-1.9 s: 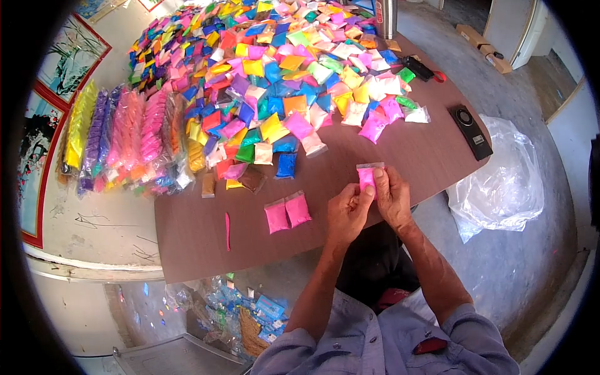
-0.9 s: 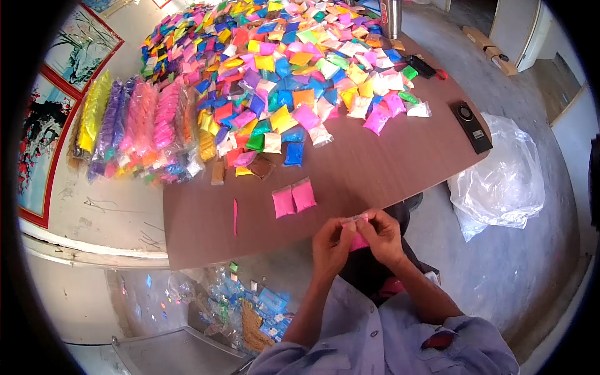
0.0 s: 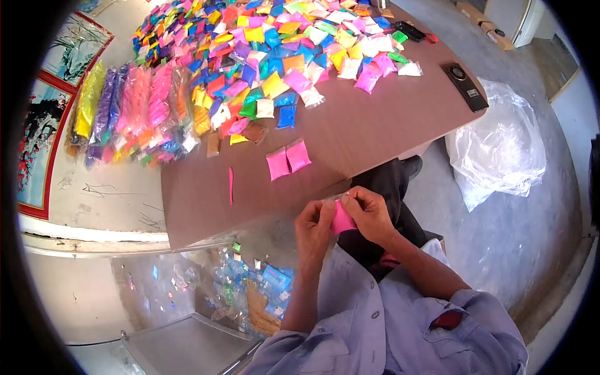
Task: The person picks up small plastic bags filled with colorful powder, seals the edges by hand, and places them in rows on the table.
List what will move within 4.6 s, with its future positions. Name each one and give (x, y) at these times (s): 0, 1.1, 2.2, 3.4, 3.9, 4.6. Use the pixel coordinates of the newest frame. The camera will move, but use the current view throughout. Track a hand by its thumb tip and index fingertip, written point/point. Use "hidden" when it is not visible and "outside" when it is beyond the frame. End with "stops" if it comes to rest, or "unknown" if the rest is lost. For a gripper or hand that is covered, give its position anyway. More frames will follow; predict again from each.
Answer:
small bag of pink powder: (342, 215) (346, 202) (346, 201) (346, 214) (343, 205) (341, 201)
left hand: (329, 203)/(333, 206) (343, 202)/(348, 205) (343, 200)/(343, 200) stops

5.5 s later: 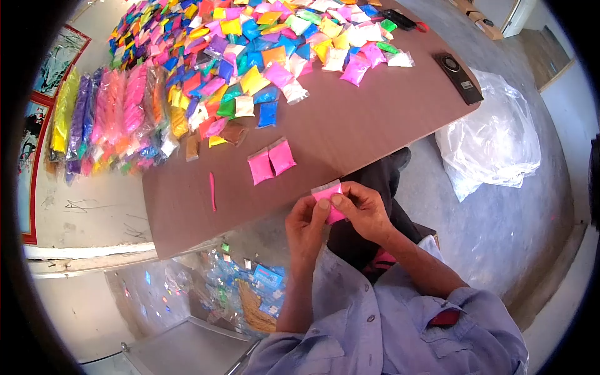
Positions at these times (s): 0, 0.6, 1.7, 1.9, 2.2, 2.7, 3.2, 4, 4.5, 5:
small bag of pink powder: (330, 202) (326, 201) (355, 126) (358, 117) (356, 114) (356, 110) (356, 106) (355, 111) (358, 117) (358, 121)
left hand: (322, 202)/(324, 197) (318, 198)/(319, 197) (348, 113)/(348, 112) (357, 106)/(357, 108) (354, 112)/(352, 120) (357, 112)/(351, 121) (360, 112)/(356, 114) (351, 107)/(351, 109) stops
right hand: (335, 198)/(330, 196) (330, 198)/(326, 195) (357, 107)/(354, 108) (365, 101)/(363, 102) (364, 99)/(363, 98) (365, 97)/(364, 97) (365, 95)/(364, 98) (360, 105)/(359, 104) stops

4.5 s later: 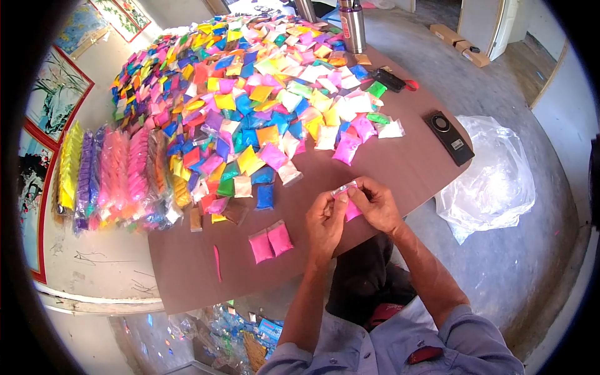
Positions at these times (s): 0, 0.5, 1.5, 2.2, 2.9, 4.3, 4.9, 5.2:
small bag of pink powder: (349, 203) (349, 207) (343, 193) (346, 185) (345, 193) (351, 195) (348, 189) (346, 193)
right hand: (350, 193)/(347, 189) (352, 193)/(349, 190) (350, 193)/(347, 185) (353, 186)/(350, 176) (351, 192)/(347, 185) (353, 191)/(348, 182) (353, 188)/(349, 182) (349, 193)/(347, 188)

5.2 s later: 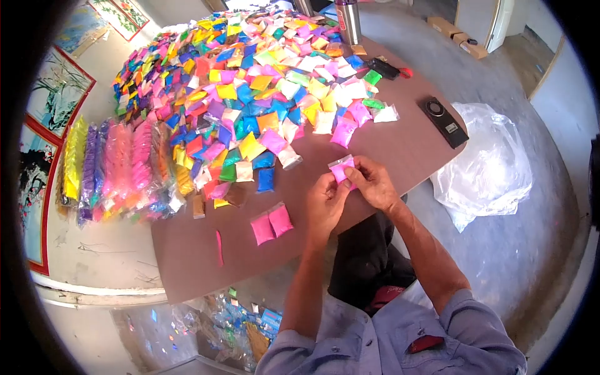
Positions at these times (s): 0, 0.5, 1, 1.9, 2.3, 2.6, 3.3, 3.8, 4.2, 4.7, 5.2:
small bag of pink powder: (343, 172) (344, 182) (341, 191) (341, 191) (340, 191) (347, 193) (354, 197) (356, 199) (351, 201) (358, 198) (360, 198)
thin pink plastic tool: (219, 247) (219, 247) (219, 247) (219, 244) (219, 244) (223, 245) (221, 250) (225, 253) (290, 221) (341, 189) (345, 189)
left hand: (346, 180)/(344, 175) (345, 193)/(339, 183) (214, 252)/(209, 249) (220, 250)/(216, 248) (219, 249)/(216, 248) (220, 250)/(217, 251) (222, 252)/(218, 256) (228, 256)/(223, 260) (285, 229)/(280, 220) (340, 190)/(339, 186) (343, 188)/(343, 185)
right hand: (346, 172)/(344, 168) (346, 173)/(344, 173) (346, 186)/(352, 167) (342, 221)/(341, 191) (342, 212)/(342, 185) (352, 213)/(350, 191) (359, 215)/(357, 196) (359, 215)/(360, 195) (361, 214)/(360, 203) (363, 215)/(363, 202) (370, 214)/(364, 204)

